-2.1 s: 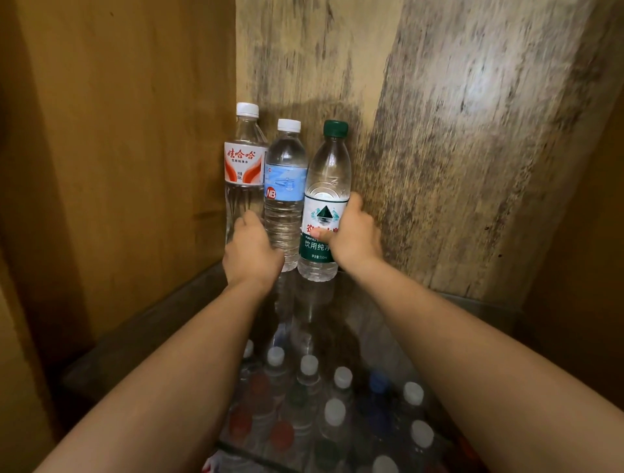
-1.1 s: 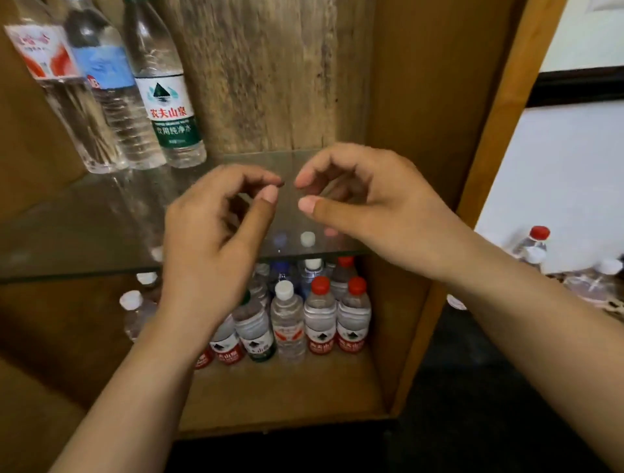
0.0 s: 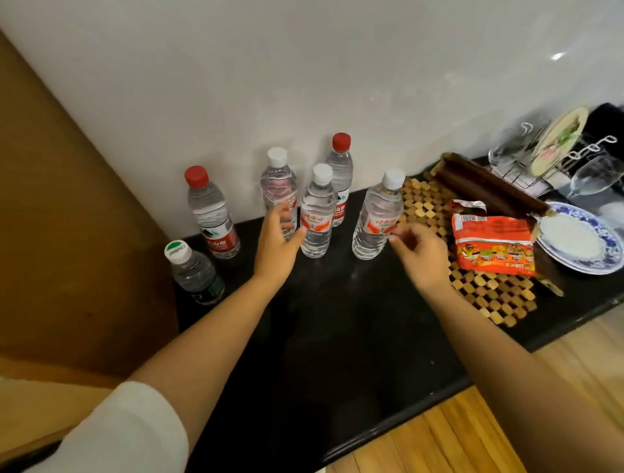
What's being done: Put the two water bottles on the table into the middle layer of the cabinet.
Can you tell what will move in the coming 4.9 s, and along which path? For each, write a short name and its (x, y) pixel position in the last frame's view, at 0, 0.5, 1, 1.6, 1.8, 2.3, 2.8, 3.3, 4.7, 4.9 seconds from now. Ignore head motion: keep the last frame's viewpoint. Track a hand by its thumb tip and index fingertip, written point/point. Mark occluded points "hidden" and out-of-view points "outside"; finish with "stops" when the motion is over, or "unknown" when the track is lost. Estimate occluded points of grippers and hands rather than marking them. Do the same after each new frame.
white-capped Wahaha water bottle: (318, 215) (324, 214) (322, 265) (310, 355) (310, 357) (284, 369) outside hidden hidden hidden
white-capped Wahaha water bottle: (377, 217) (380, 217) (375, 260) (362, 354) (363, 358) (339, 368) outside hidden hidden hidden
left hand: (305, 227)/(290, 202) (324, 187)/(317, 173) (325, 240)/(323, 219) (317, 336)/(320, 300) (328, 375)/(310, 306) (307, 395)/(280, 337) outside unknown
right hand: (389, 237)/(392, 234) (369, 223)/(386, 188) (362, 263)/(380, 221) (349, 365)/(364, 303) (343, 374)/(367, 309) (317, 403)/(329, 345) outside/(80, 459) unknown

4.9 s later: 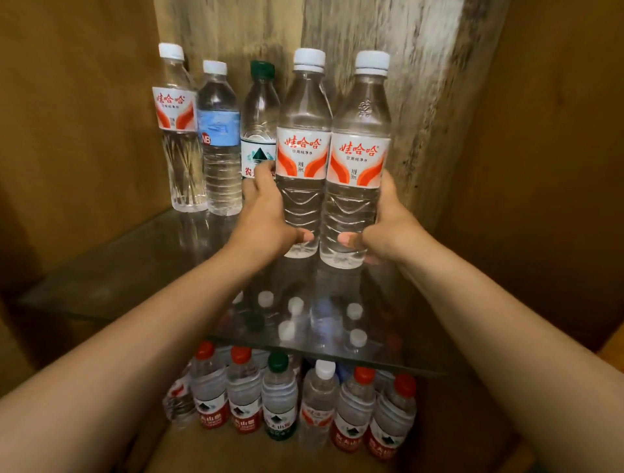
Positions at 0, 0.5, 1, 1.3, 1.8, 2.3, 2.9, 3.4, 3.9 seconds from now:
white-capped Wahaha water bottle: (358, 163) (346, 154) (345, 152) (345, 152) (343, 167) stops
white-capped Wahaha water bottle: (539, 388) (539, 388) (539, 388) (539, 388) (539, 388) (539, 388) (539, 388) (533, 391) (545, 406)
red-capped Nongfu Spring water bottle: (596, 399) (596, 399) (596, 399) (596, 399) (596, 399) (596, 399) (596, 399) (590, 400) (594, 412)
left hand: (313, 231)/(276, 158) (313, 211)/(281, 159) (305, 207)/(281, 148) (304, 204)/(277, 138) (329, 211)/(323, 196) outside (623, 470)/(603, 439) (565, 368)/(539, 353) (574, 394)/(554, 372)
right hand: (336, 236)/(367, 163) (329, 212)/(358, 164) (330, 203)/(359, 174) (331, 202)/(360, 172) (336, 228)/(348, 185) outside outside (603, 378)/outside (616, 397)/(616, 383)

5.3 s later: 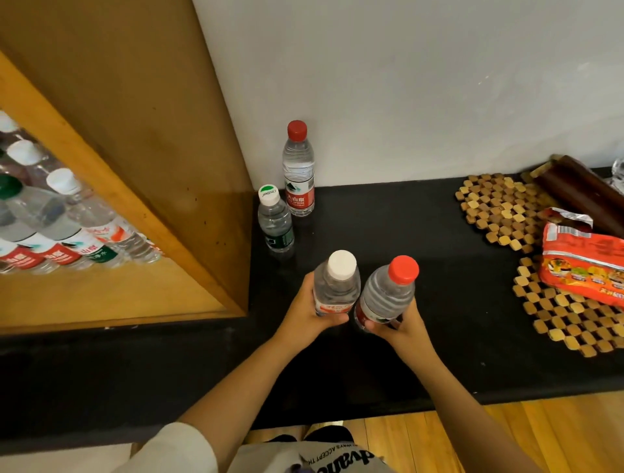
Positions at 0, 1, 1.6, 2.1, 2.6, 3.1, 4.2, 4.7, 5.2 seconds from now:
white-capped Wahaha water bottle: (336, 290) outside hidden hidden outside outside outside outside outside
red-capped Nongfu Spring water bottle: (386, 295) outside hidden hidden hidden outside outside outside outside
left hand: (346, 320)/(332, 268) outside unknown
right hand: (364, 325)/(382, 282) outside/(35, 295) unknown

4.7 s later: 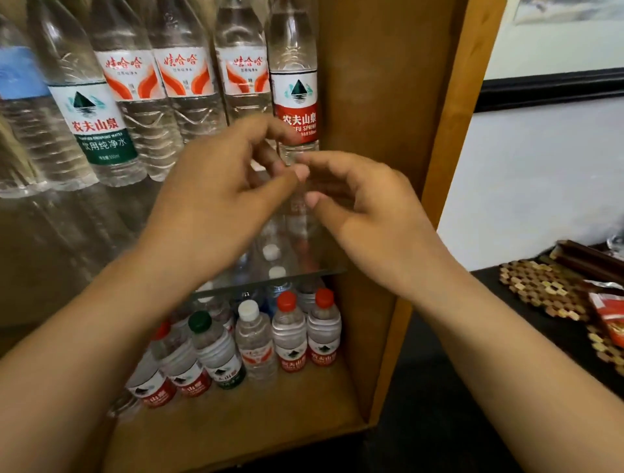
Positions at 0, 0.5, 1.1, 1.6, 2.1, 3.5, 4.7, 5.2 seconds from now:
small green-label C'estbon water bottle: hidden (436, 296) (384, 321) (400, 342) (428, 399) (199, 450) outside outside
red-capped Nongfu Spring water bottle: hidden (393, 274) (393, 274) (404, 286) (466, 345) (333, 444) (7, 112) (6, 102)
left hand: (310, 167)/(308, 131) (514, 318)/(510, 339) (394, 304)/(365, 295) (406, 330)/(389, 317) (435, 395)/(424, 369) outside/(206, 395) (19, 238)/outside (29, 193)/outside
right hand: (302, 194)/(284, 154) (479, 281)/(470, 282) (392, 262)/(395, 245) (405, 277)/(396, 264) (471, 334)/(447, 316) outside/(324, 386) (47, 218)/(59, 104) (29, 180)/(55, 108)

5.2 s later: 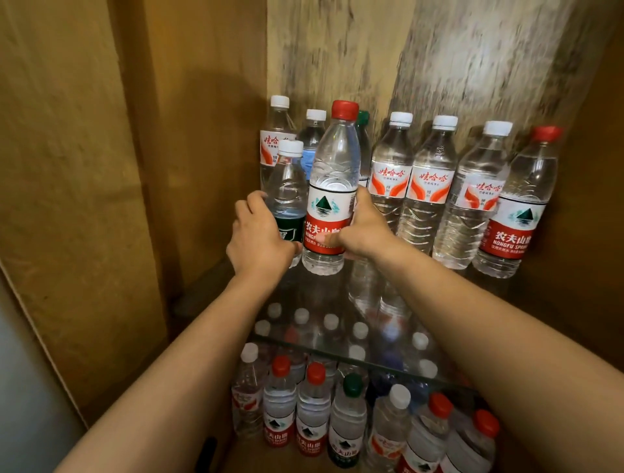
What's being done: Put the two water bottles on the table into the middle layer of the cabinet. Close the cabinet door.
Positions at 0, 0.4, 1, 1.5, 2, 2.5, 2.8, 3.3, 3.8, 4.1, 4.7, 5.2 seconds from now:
small green-label C'estbon water bottle: (287, 203) (276, 184) (274, 175) (267, 170) (262, 190) stops
red-capped Nongfu Spring water bottle: (331, 191) (314, 182) (308, 181) (302, 178) stops
wood-framed glass cabinet door: (34, 332) (34, 332) (34, 332) (34, 332) (34, 332) (34, 332) (34, 332) (7, 376) outside outside (416, 408) (444, 355)
left hand: (302, 244)/(265, 196) (280, 223)/(252, 182) (283, 221)/(257, 162) (267, 209)/(248, 159) (292, 236)/(265, 183) unknown
right hand: (314, 238)/(339, 193) (294, 223)/(325, 185) (293, 224)/(318, 178) (289, 224)/(313, 177) (294, 238)/(314, 210) outside unknown

